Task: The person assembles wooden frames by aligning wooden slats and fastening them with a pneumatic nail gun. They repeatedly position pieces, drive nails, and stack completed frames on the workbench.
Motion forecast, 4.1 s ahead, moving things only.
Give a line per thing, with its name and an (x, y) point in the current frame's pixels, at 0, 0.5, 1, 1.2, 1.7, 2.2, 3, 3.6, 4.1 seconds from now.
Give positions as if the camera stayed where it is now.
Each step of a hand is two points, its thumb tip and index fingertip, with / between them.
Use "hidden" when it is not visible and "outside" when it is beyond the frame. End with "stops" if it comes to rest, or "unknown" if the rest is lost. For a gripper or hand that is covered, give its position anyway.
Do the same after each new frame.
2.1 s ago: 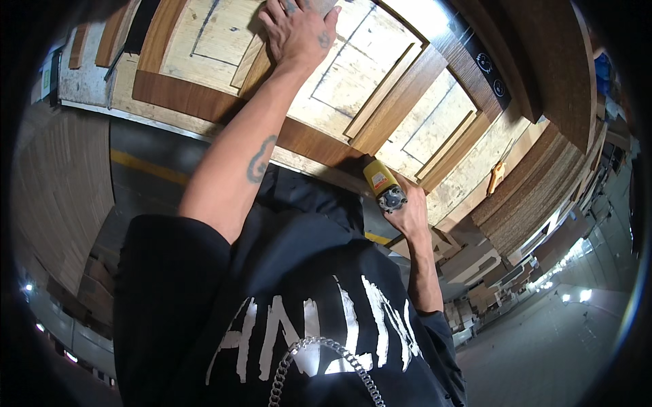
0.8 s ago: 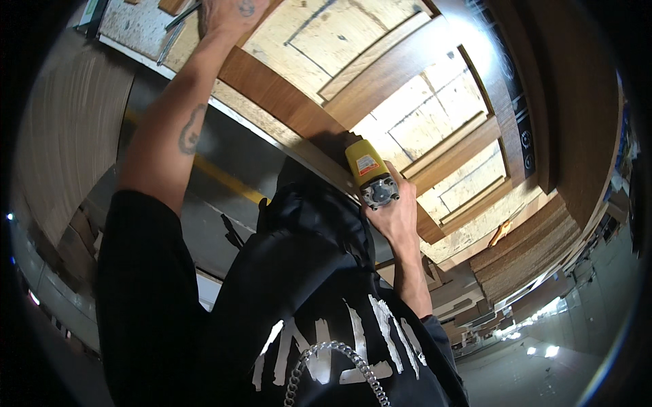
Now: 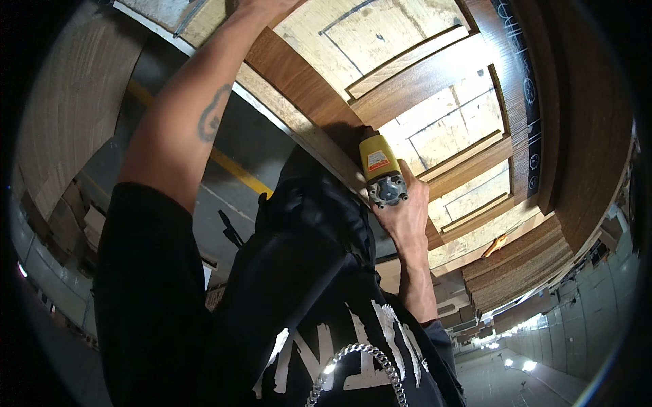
yellow pneumatic nail gun: (380, 168) (379, 157) (440, 169) (498, 135) (508, 107) (509, 101) outside outside outside
right hand: (371, 191)/(388, 164) (370, 176)/(385, 157) (412, 171)/(429, 166) (473, 127)/(484, 134) (494, 110)/(505, 113) (492, 108)/(501, 109) (459, 1)/(469, 3) outside outside

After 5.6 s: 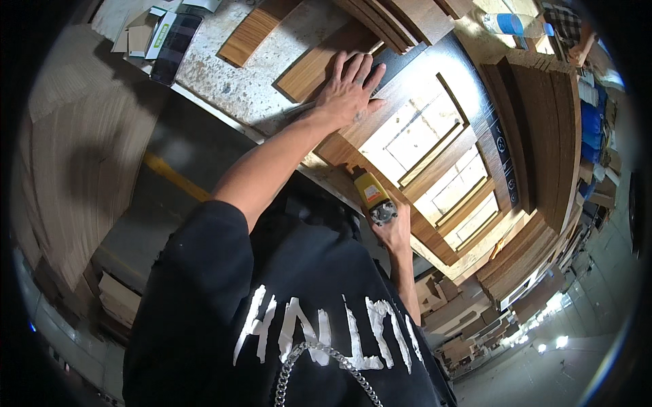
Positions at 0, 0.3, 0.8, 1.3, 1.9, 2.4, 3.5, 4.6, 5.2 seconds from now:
yellow pneumatic nail gun: (373, 195) (371, 175) (375, 174) (367, 164) (388, 203) (461, 261) (476, 260) stops
wooden frame with three openings: (443, 173) (443, 173) (443, 173) (443, 173) (443, 173) (443, 173) (461, 209) (506, 324) (530, 272)
left hand: (382, 99)/(382, 63) (384, 100)/(383, 65) (385, 101)/(385, 66) (388, 101)/(387, 65) (380, 95)/(380, 63) (353, 108)/(350, 79) (375, 209)/(379, 205) (533, 310)/(533, 305) (543, 261)/(556, 244)
right hand: (367, 212)/(379, 191) (365, 194)/(376, 172) (366, 190)/(379, 176) (358, 180)/(371, 165) (376, 213)/(388, 200) (453, 260)/(453, 255) (458, 273)/(479, 279) (449, 353)/(450, 349) (494, 305)/(488, 311)

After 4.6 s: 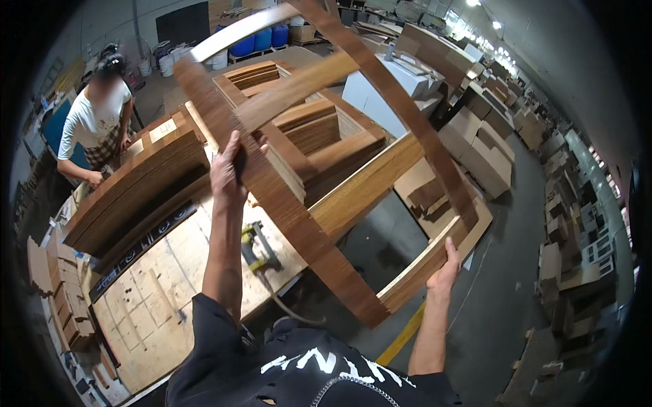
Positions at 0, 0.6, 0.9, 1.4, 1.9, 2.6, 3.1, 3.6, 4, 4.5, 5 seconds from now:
wooden frame with three openings: (331, 148) (299, 119) (290, 111) (287, 113) (291, 114) (286, 103) stops
left hand: (229, 134)/(241, 130) (269, 108)/(241, 101) (271, 121)/(246, 113) (274, 132)/(245, 122) (276, 127)/(246, 120) (267, 137)/(255, 145) (205, 287)/(210, 291) (163, 287)/(177, 286) (254, 185)/(269, 184) (333, 127)/(337, 131) (349, 136)/(340, 149)
right hand: (449, 238)/(444, 235) (365, 158)/(389, 159) (344, 154)/(365, 143) (337, 153)/(358, 143) (341, 155)/(362, 145) (337, 294)/(347, 291) (296, 390)/(298, 391) (302, 317)/(309, 318) (340, 207)/(348, 208) (347, 166)/(353, 175) (346, 170)/(349, 173)

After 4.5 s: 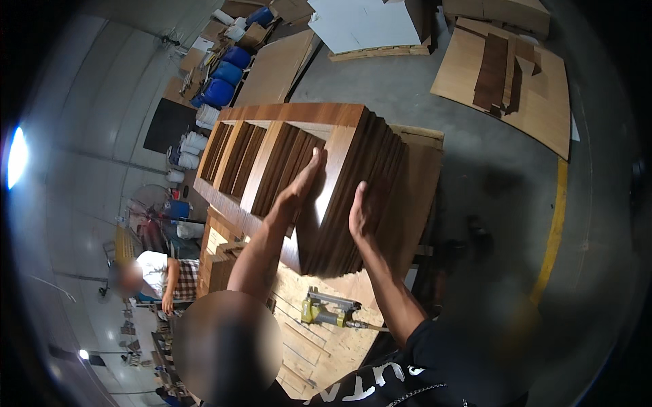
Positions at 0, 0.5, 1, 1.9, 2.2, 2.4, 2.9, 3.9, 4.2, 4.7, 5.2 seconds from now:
long dark wooden board: hidden hidden hidden (208, 324) (213, 334) (224, 345) (271, 357) (264, 361) stops
left hand: (301, 162)/(317, 149) (327, 153)/(341, 160) (327, 339)/(320, 309) outside outside outside outside outside outside outside outside
right hand: (359, 185)/(380, 175) (361, 188)/(373, 177) (414, 252)/(424, 238) (218, 311)/(202, 306) (214, 312)/(204, 314) (235, 330)/(222, 331) (281, 350)/(272, 348) (283, 367)/(280, 361) (311, 390)/(312, 383) outside outside/(287, 405)

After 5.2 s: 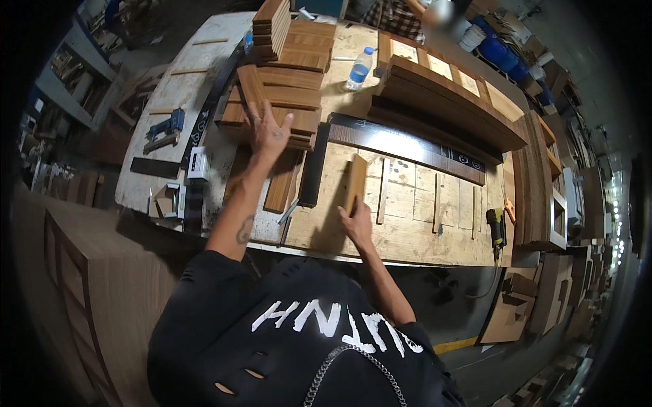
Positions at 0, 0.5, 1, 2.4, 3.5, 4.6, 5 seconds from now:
short wooden slat: (356, 185) (332, 178) stops
short wooden slat: (254, 97) (270, 107) (373, 200) (396, 192) stops
short wooden slat: hidden hidden hidden (281, 101) (378, 222) (477, 215) (472, 216)
left hand: (295, 118)/(267, 103) (278, 139)/(258, 118) (340, 202)/(338, 191) (278, 113)/(276, 90) (341, 167)/(339, 148) (329, 228)/(319, 214) (338, 278)/(325, 269)
right hand: (341, 208)/(357, 193) (333, 214)/(331, 194) (368, 203)/(377, 193) (438, 222)/(454, 219) (362, 234)/(367, 221) (468, 232)/(476, 227) (468, 240)/(473, 233)

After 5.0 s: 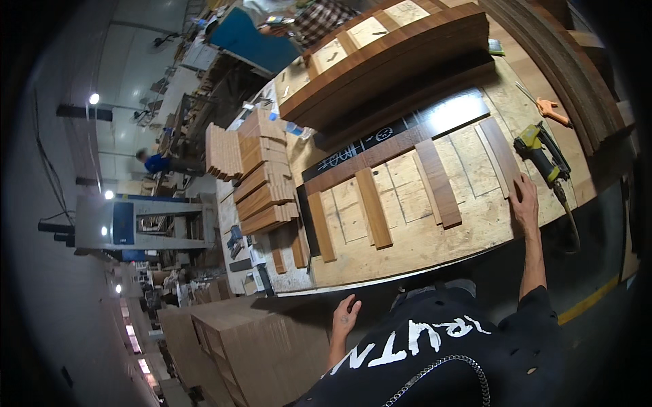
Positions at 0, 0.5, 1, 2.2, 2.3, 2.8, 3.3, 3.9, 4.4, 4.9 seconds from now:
yellow pneumatic nail gun: (540, 153) (540, 153) (540, 153) (540, 153) (540, 153) (540, 153) (533, 147) (504, 100) (507, 99) (513, 116)
left hand: (359, 302)/(352, 296) (371, 288)/(365, 282) (448, 255)/(442, 244) (500, 149)/(469, 138) (501, 149)/(470, 140) (496, 136)/(467, 134) (497, 136)/(469, 127) (500, 141)/(475, 128) stops
right hand: (514, 193)/(517, 178) (509, 181)/(513, 165) (510, 175)/(509, 161) (499, 133)/(493, 121) (500, 134)/(493, 121) (521, 139)/(518, 122) (539, 163)/(537, 129) (508, 110)/(506, 107) (510, 109)/(509, 107) (519, 121)/(515, 115)

